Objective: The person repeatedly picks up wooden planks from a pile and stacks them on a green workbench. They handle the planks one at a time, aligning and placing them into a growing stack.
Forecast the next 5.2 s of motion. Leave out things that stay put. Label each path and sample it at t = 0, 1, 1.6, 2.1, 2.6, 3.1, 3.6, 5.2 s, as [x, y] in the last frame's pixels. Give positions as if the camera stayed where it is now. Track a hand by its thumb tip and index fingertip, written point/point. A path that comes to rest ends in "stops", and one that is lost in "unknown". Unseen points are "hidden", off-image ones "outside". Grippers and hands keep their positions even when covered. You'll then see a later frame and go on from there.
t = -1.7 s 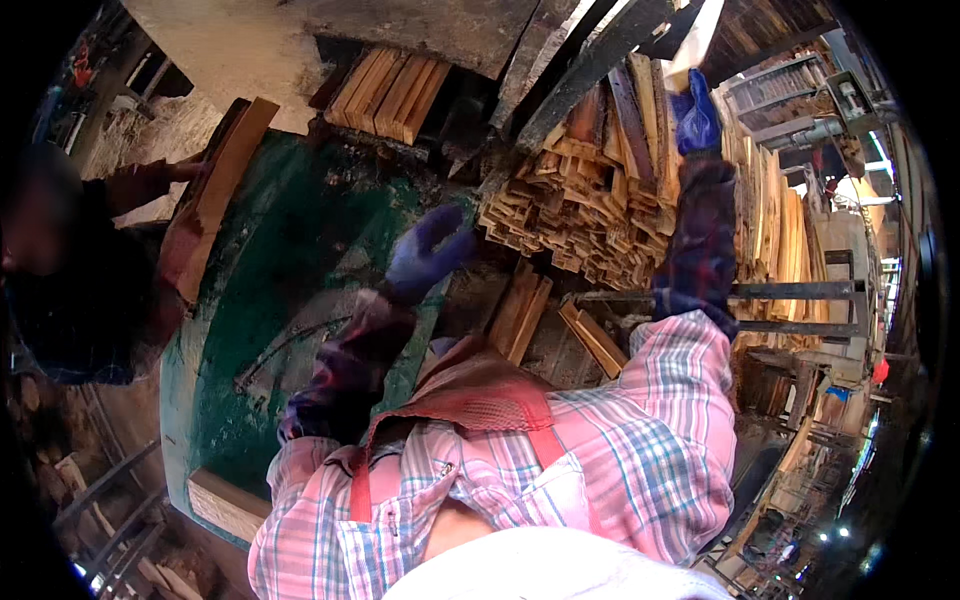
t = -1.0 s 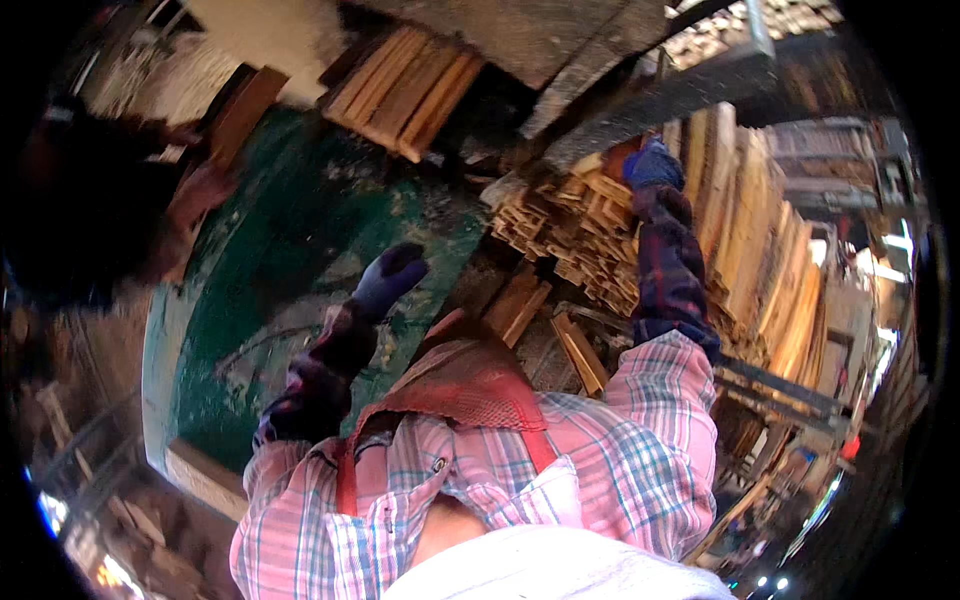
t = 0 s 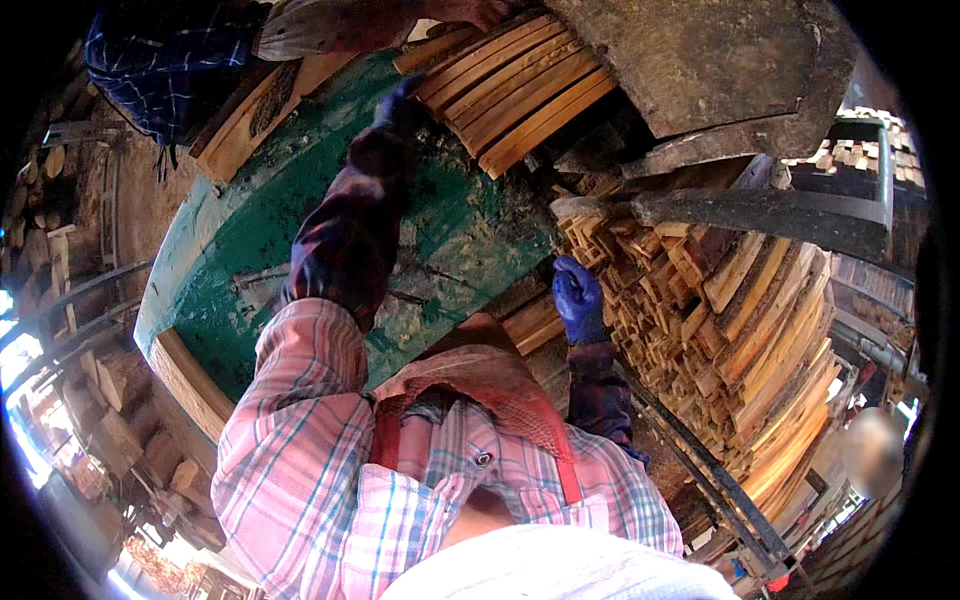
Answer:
tan wooden plank: [438, 49] [502, 409] [526, 448] [719, 448] hidden hidden hidden hidden
bundle of thick sawn planks: [518, 90] [518, 90] [518, 90] [518, 90] hidden hidden hidden [403, 191]
left hand: [424, 85]/[428, 76] [392, 401]/[399, 387] [398, 397]/[404, 380] [439, 414]/[447, 394] [412, 421]/[411, 416] [450, 421]/[446, 415] [473, 427]/[469, 425] [338, 199]/[316, 183]
right hand: [560, 280]/[563, 263] [483, 439]/[489, 423] [509, 457]/[510, 454] [712, 477]/[719, 460] [528, 425]/[519, 419] [585, 430]/[578, 433] [572, 422]/[565, 425] [446, 177]/[442, 183]

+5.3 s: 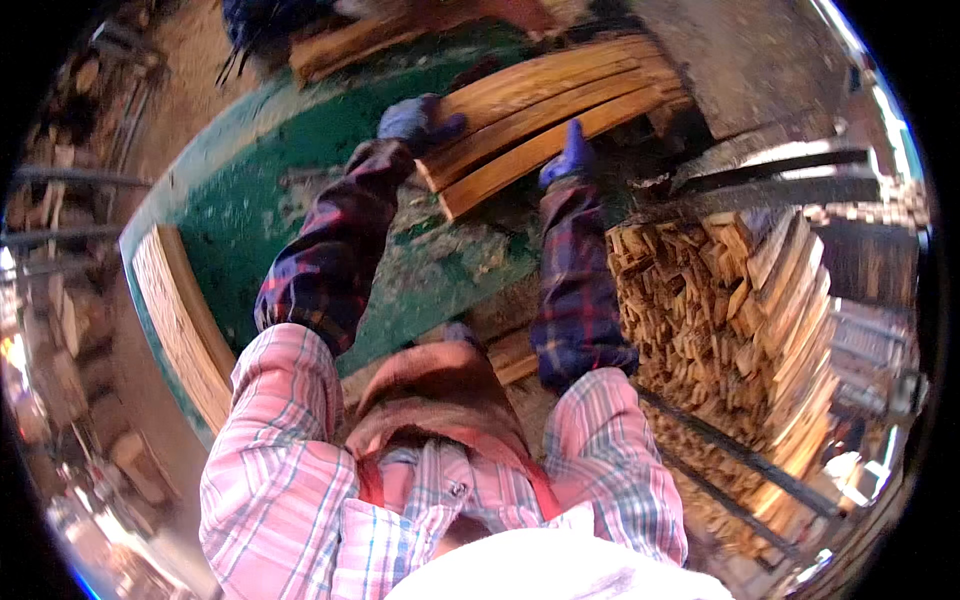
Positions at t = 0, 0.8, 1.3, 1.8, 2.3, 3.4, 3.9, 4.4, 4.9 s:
bundle of thick sawn planks: [537, 117] [249, 292] [257, 273] [141, 332] [165, 312] hidden hidden hidden hidden
bundle of pale sawn planks: [182, 322] [182, 322] [186, 349] [135, 377] [160, 348] hidden hidden hidden hidden
thick pale edge plank: hidden hidden hidden hidden hidden [759, 154] [758, 147] [778, 261] hidden
left hand: [464, 125]/[435, 112] [196, 368]/[182, 352] [188, 343]/[203, 334] [157, 401]/[164, 380] [202, 368]/[210, 359] [426, 165]/[431, 117] [540, 207]/[542, 170] [713, 226]/[704, 238] [765, 201]/[761, 196]
right hand: [572, 125]/[558, 133] [271, 267]/[281, 256] [242, 238]/[252, 227] [157, 301]/[175, 278] [169, 323]/[174, 296] [647, 194]/[671, 196] [727, 137]/[742, 164] [662, 327]/[683, 305] [898, 290]/[894, 287]

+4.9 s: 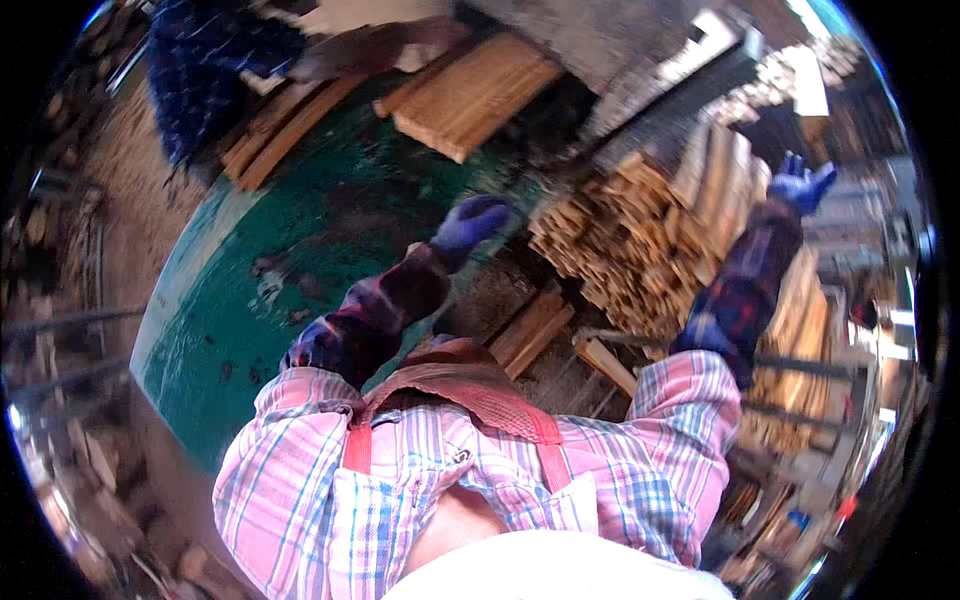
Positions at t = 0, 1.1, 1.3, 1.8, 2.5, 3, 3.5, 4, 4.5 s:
bundle of sawdusty slats: [477, 96] [411, 175] [304, 294] [225, 439] [202, 427] stops
bark-edged plank: [420, 81] [360, 161] [256, 291] [215, 476] [434, 379] [724, 273] hidden hidden hidden
left hand: [499, 210]/[503, 200] [339, 234]/[327, 222] [270, 376]/[270, 359] [264, 483]/[259, 473] [380, 416]/[370, 388] [469, 343]/[464, 323] [396, 342]/[389, 329] [404, 317]/[400, 303] [362, 301]/[332, 276]
right hand: [796, 160]/[792, 154] [384, 238]/[397, 229] [310, 367]/[321, 340] [279, 457]/[281, 425] [449, 402]/[452, 384] [696, 273]/[701, 263] [629, 182]/[645, 174] [685, 191]/[692, 203] [568, 98]/[558, 101]

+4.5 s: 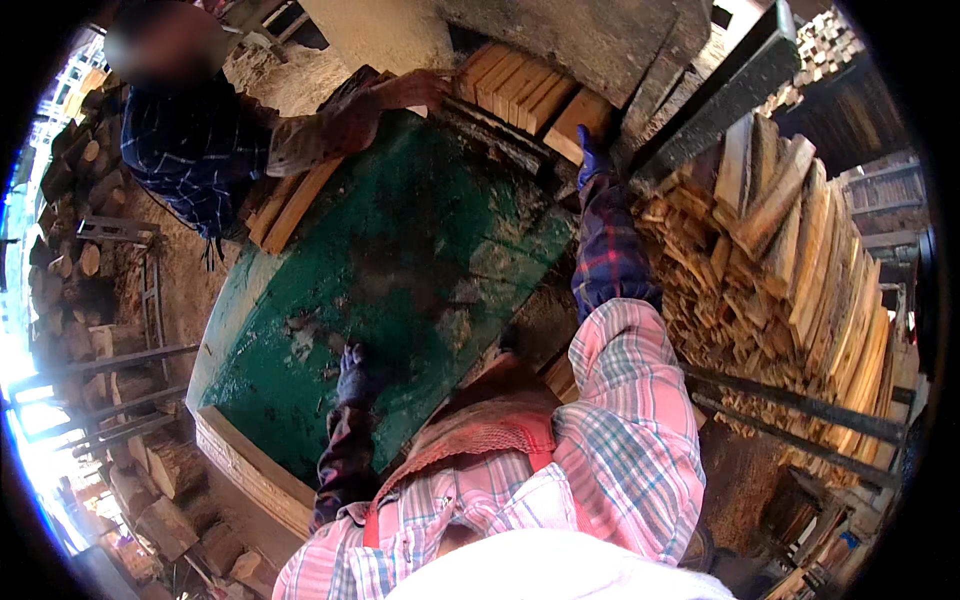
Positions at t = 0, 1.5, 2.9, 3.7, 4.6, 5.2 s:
bundle of golden slats: [514, 87] [514, 87] [514, 87] [514, 87] [412, 258] [286, 419]
dark bark slab: hidden [366, 180] [574, 387] [646, 390] stops
left hand: [391, 369]/[362, 343] [475, 280]/[474, 276] [541, 408]/[536, 401] [426, 257]/[431, 250] [360, 320]/[365, 307] [339, 464]/[341, 452]
right hand: [597, 132]/[590, 133] [591, 230]/[584, 227] [559, 434]/[568, 422] [568, 300]/[566, 289] [430, 291]/[434, 286] [327, 414]/[336, 396]

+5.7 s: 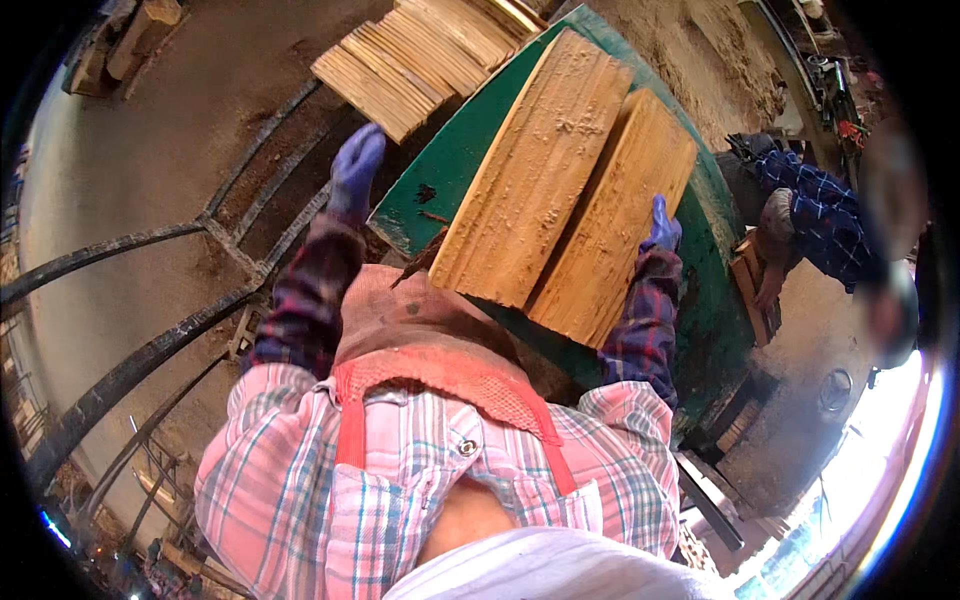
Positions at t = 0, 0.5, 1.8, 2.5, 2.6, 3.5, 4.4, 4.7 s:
bundle of sawdusty slats: [530, 168] [428, 115] [360, 108] hidden hidden hidden hidden hidden
bundle of golden slats: [615, 219] [539, 92] [384, 90] hidden hidden hidden hidden hidden
thick yellow edge plank: hidden hidden hidden [713, 367] [713, 367] [728, 373] [742, 530] hidden
reddish bark slab: hidden hidden hidden hidden hidden [718, 274] [718, 274] [712, 250]
left hand: [396, 141]/[405, 133] [364, 75]/[399, 79] [447, 66]/[453, 58] [546, 234]/[543, 221] [558, 238]/[556, 224] [638, 294]/[635, 283] [699, 387]/[707, 372] [672, 224]/[692, 205]
right hand: [657, 194]/[653, 195] [554, 70]/[558, 74] [478, 117]/[514, 100] [544, 245]/[555, 233] [578, 269]/[576, 255] [704, 349]/[697, 339] [714, 528]/[718, 518] [692, 408]/[689, 399]

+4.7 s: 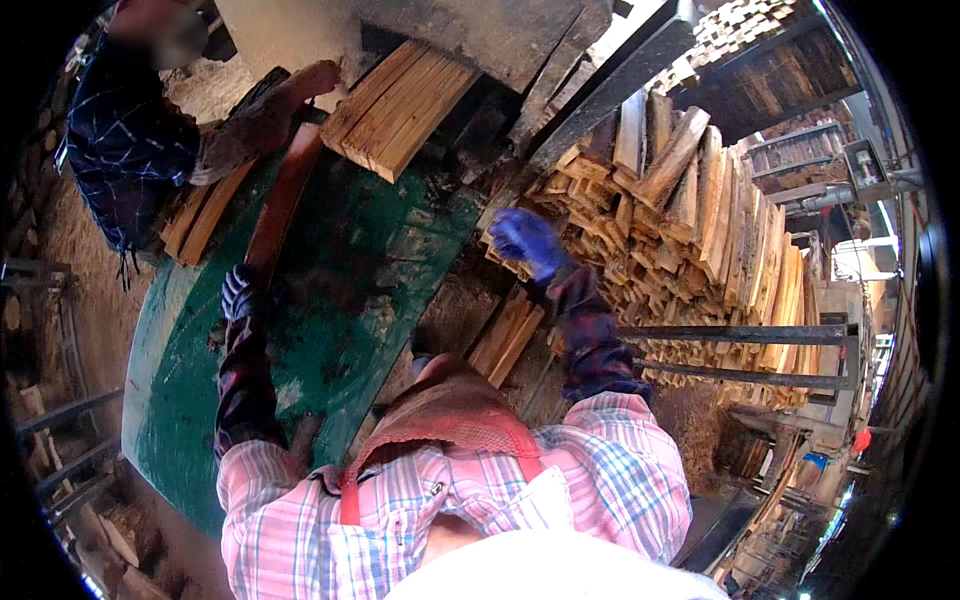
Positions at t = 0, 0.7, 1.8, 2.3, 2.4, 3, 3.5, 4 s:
reddish bark slab: [281, 207] [432, 365] [589, 358] hidden hidden hidden hidden hidden
bundle of knotty slats: [399, 108] [399, 108] [399, 108] [401, 175] [375, 229] [302, 350] [410, 300] [334, 398]
left hand: [262, 282]/[234, 264] [411, 403]/[406, 384] [289, 193]/[281, 186] [331, 252]/[335, 234] [328, 306]/[329, 280] [269, 368]/[266, 349] [409, 374]/[392, 353] [367, 429]/[359, 412]
right hand: [512, 214]/[501, 211] [452, 372]/[445, 364] [454, 211]/[449, 204] [444, 160]/[428, 162] [428, 199]/[413, 206] [297, 287]/[289, 313] [361, 288]/[349, 306] [305, 370]/[300, 366]

